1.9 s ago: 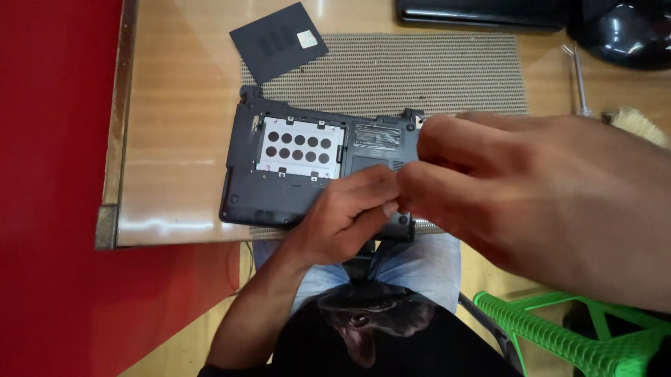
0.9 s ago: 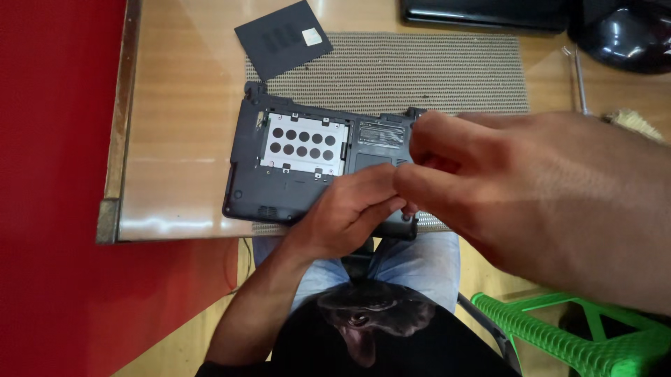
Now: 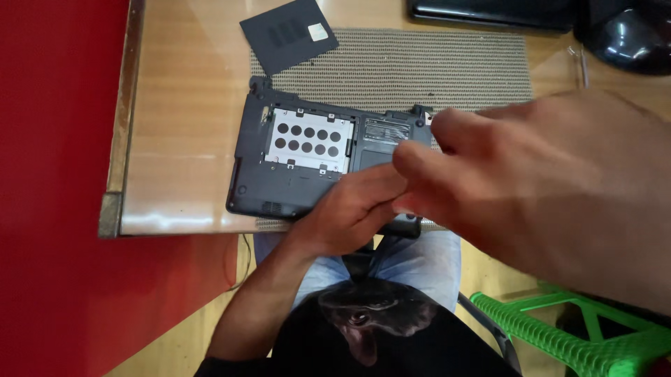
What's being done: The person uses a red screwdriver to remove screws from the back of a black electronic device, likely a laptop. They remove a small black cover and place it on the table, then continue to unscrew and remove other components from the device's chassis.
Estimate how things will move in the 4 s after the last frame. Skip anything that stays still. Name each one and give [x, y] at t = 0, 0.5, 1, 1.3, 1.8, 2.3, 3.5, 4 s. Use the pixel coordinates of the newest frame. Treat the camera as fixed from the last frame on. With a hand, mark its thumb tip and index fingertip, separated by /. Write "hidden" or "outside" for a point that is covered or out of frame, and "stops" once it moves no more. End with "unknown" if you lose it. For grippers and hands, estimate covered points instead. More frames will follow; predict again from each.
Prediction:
red screwdriver: hidden hidden [420, 196] [466, 194] [470, 196] [458, 182] [447, 167] [438, 199]
left hand: [406, 206]/[425, 200] [409, 207]/[430, 198] [439, 217]/[430, 175] [430, 220]/[428, 186] [425, 219]/[421, 188] [430, 211]/[417, 191] [410, 208]/[404, 187] [415, 205]/[405, 178]
right hand: [410, 221]/[436, 183] [438, 231]/[424, 193] [423, 223]/[455, 164] [464, 221]/[440, 185] [451, 236]/[455, 184] [424, 211]/[491, 159] [405, 206]/[428, 171] [388, 209]/[418, 151]

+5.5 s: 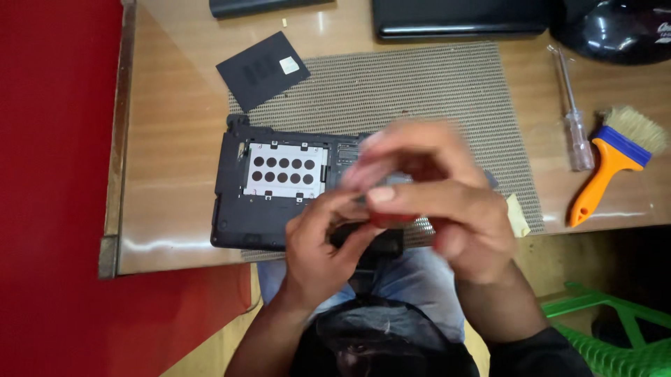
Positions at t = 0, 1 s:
red screwdriver: [386, 214] [339, 202]
left hand: [378, 230]/[363, 196] [363, 229]/[351, 207]
right hand: [416, 252]/[378, 200] [329, 249]/[326, 221]

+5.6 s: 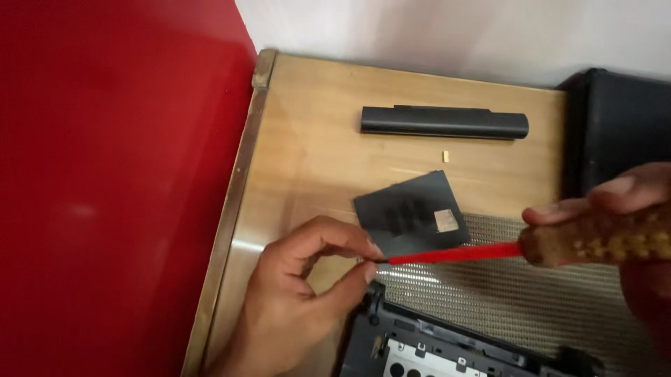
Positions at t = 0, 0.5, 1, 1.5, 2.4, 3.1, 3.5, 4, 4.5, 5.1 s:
red screwdriver: [556, 244] [525, 263] [496, 260] [487, 253] [487, 263] [489, 252] [490, 237] [493, 254] [499, 264] [463, 293]
left hand: [372, 271]/[373, 258] [377, 289]/[384, 273] [372, 286]/[386, 278] [362, 298]/[377, 295] [363, 315]/[397, 286] [365, 311]/[401, 272] [363, 298]/[394, 261] [360, 292]/[390, 276] [369, 291]/[396, 261] [382, 311]/[402, 273]
right hand: [618, 216]/[536, 226] [585, 225]/[536, 238] [546, 296]/[565, 169] [505, 291]/[518, 183] [494, 301]/[514, 195] [484, 281]/[505, 181] [487, 267]/[506, 172] [502, 282]/[525, 188] [520, 293]/[544, 204] [492, 326]/[461, 268]

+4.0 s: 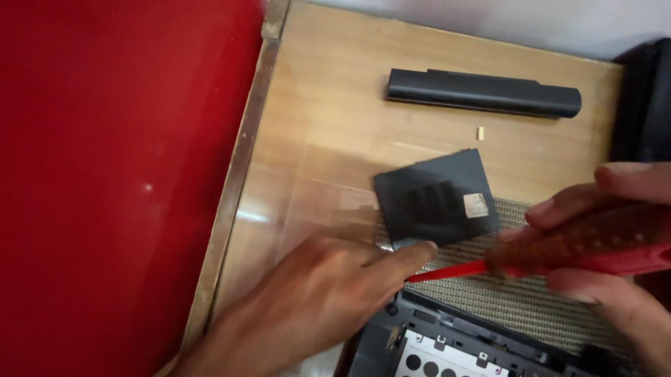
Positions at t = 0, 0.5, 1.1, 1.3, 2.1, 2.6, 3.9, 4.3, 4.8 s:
red screwdriver: [550, 253] [551, 263] [520, 299] [520, 315] [443, 358] hidden [406, 313] [422, 307] hidden
left hand: [389, 285]/[428, 271] [399, 284]/[434, 254] [425, 315]/[449, 272] [437, 333]/[447, 284] outside/[472, 348] outside/[474, 319] [457, 343]/[448, 286] [455, 347]/[451, 278] [428, 305]/[428, 263]
right hand: [559, 286]/[601, 179] [574, 297]/[617, 198] [544, 334]/[513, 267] [501, 345]/[527, 288] outside/[425, 373] outside/[411, 342] [394, 357]/[534, 345] [430, 329]/[534, 326] outside/[378, 355]

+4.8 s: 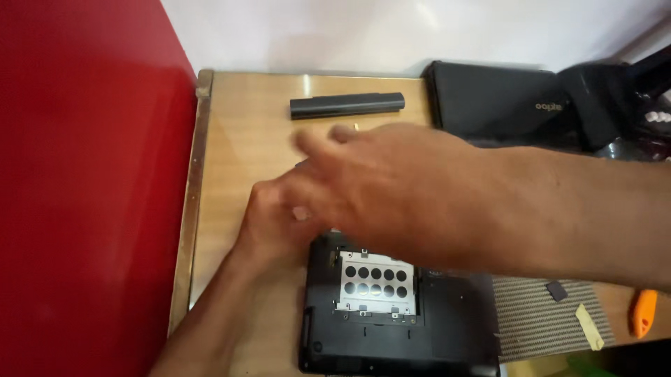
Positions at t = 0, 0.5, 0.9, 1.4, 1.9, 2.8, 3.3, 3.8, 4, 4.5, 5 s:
left hand: [341, 221]/[335, 197] [316, 211]/[322, 196] [282, 191]/[296, 201] [311, 210]/[309, 215] [311, 217]/[300, 221] [303, 229]/[282, 230] [296, 221]/[281, 221] [245, 225]/[235, 224] [247, 225]/[238, 224] [259, 229]/[251, 228] [252, 232]/[246, 230]
right hand: [363, 218]/[297, 209] [354, 197]/[353, 215] [327, 221]/[323, 220] [359, 208]/[370, 228] [331, 199]/[346, 223] [348, 193]/[342, 215] [351, 184]/[323, 196] [330, 221]/[336, 240] [344, 202]/[341, 225] [350, 200]/[365, 219] [338, 202]/[346, 222]

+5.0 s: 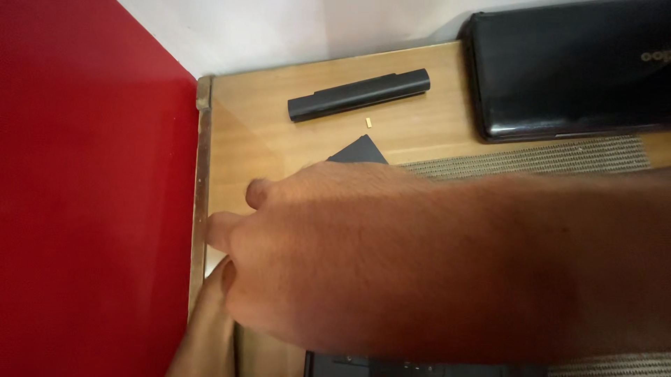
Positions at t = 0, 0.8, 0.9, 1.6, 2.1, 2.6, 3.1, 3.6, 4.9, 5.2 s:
left hand: [270, 243]/[264, 241] [278, 245]/[274, 244] [274, 245]/[271, 243] [280, 243]/[278, 242] [281, 243]/[281, 240] [283, 241]/[286, 239] [286, 238]/[289, 236] [289, 235]/[294, 233] [312, 242]/[324, 241] [310, 246]/[324, 245]
right hand: [287, 283]/[303, 304] [298, 287]/[315, 314] [298, 286]/[321, 306] [294, 292]/[321, 289] [311, 263]/[308, 272] [320, 264]/[315, 265] [325, 261]/[287, 250] [326, 255]/[306, 250] [317, 263]/[279, 263] [274, 285]/[330, 262]

